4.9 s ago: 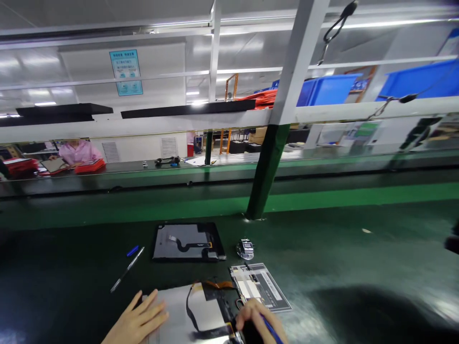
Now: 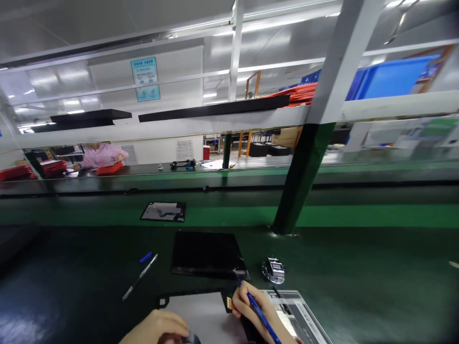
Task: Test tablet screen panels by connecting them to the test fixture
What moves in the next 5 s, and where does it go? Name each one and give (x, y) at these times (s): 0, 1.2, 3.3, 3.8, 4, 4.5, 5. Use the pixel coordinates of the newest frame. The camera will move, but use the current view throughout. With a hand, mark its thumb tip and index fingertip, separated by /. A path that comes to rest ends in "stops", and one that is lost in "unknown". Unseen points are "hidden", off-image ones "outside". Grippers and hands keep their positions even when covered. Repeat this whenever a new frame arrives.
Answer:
tablet screen panel: (204, 318) (197, 315) hidden (195, 291) (197, 292) (198, 293) (199, 298)
blue pen: (260, 313) (251, 320) (297, 329) (294, 332) (268, 326) (259, 332) (268, 331)
right hand: (233, 295)/(249, 307) (225, 311)/(244, 319) (284, 300)/(274, 292) (266, 292)/(283, 310) (243, 289)/(263, 306) (238, 314)/(252, 320) (242, 307)/(257, 318)

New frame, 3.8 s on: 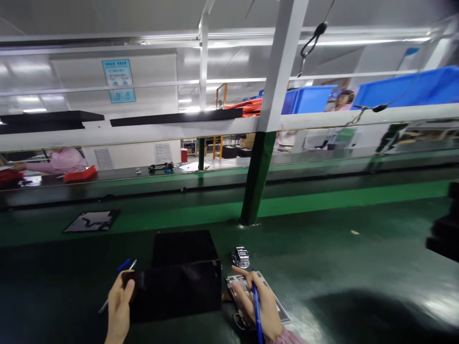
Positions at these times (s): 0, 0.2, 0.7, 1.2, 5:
blue pen: (257, 308) (237, 308) (230, 315) (237, 313) (235, 264)
right hand: (234, 279)/(248, 291) (216, 280)/(232, 292) (213, 304)/(224, 306) (215, 296)/(228, 304) (189, 239)/(217, 241)

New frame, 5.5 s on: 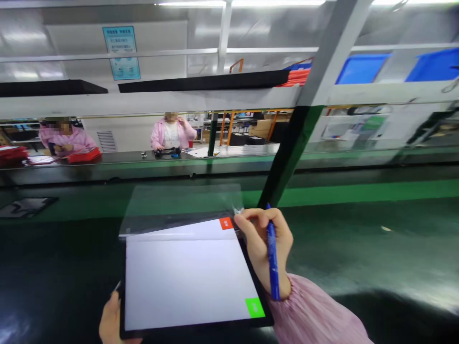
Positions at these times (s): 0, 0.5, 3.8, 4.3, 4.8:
tablet screen panel: hidden (200, 286) hidden (204, 319) (208, 325)
blue pen: (273, 254) (281, 264) hidden outside outside
clear protective film: (183, 212) (199, 218) hidden hidden hidden
right hand: (236, 215)/(262, 227) (246, 226)/(269, 237) unknown

